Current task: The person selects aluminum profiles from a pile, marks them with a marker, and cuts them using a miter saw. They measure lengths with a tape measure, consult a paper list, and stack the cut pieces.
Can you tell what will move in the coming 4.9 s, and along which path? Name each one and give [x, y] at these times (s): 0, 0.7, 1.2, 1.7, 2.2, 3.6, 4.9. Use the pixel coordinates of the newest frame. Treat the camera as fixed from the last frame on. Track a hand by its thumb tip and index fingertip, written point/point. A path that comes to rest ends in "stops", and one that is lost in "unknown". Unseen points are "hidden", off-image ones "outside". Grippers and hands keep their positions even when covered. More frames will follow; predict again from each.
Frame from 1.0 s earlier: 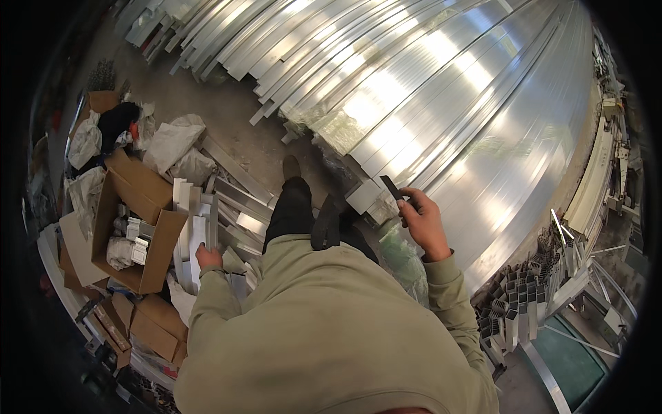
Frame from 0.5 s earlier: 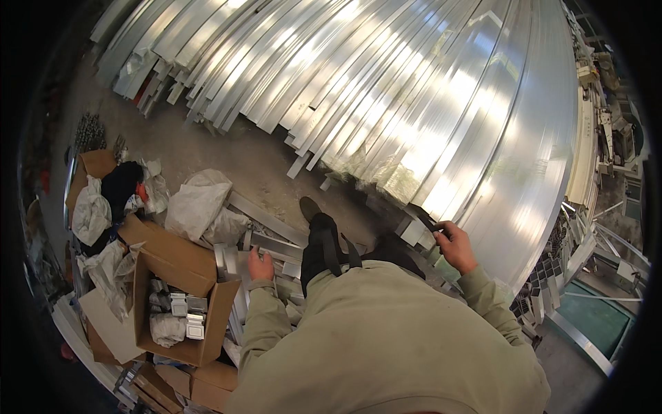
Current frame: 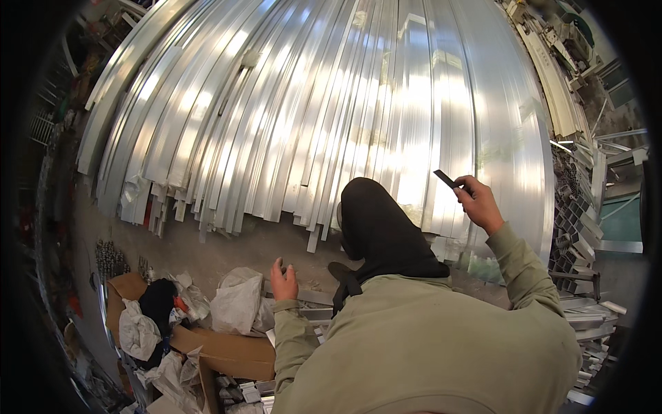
black utility knife: [449, 181] [409, 2] outside [449, 22] [436, 1] outside outside
left hand: [290, 267]/[280, 259] [232, 109]/[226, 103] [254, 148]/[247, 158] outside outside outside outside
right hand: [457, 191]/[456, 186] [416, 6]/[417, 8] [426, 1]/[427, 5] [453, 21]/[456, 26] outside/[439, 4] outside outside

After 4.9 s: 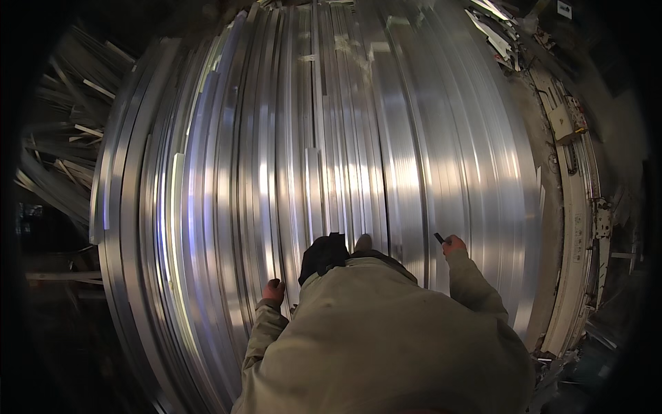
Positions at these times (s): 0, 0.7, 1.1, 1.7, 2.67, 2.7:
black utility knife: [441, 240] [436, 119] [422, 112] [400, 33] [388, 5] [389, 6]
left hand: [283, 281]/[279, 279] [279, 145]/[276, 148] [274, 88]/[270, 91] [278, 61]/[275, 67] [281, 13]/[279, 18] [279, 14]/[277, 18]
right hand: [444, 243]/[446, 241] [439, 123]/[442, 123] [425, 111]/[428, 116] [402, 34]/[404, 36] [388, 5]/[391, 6] [389, 5]/[392, 7]

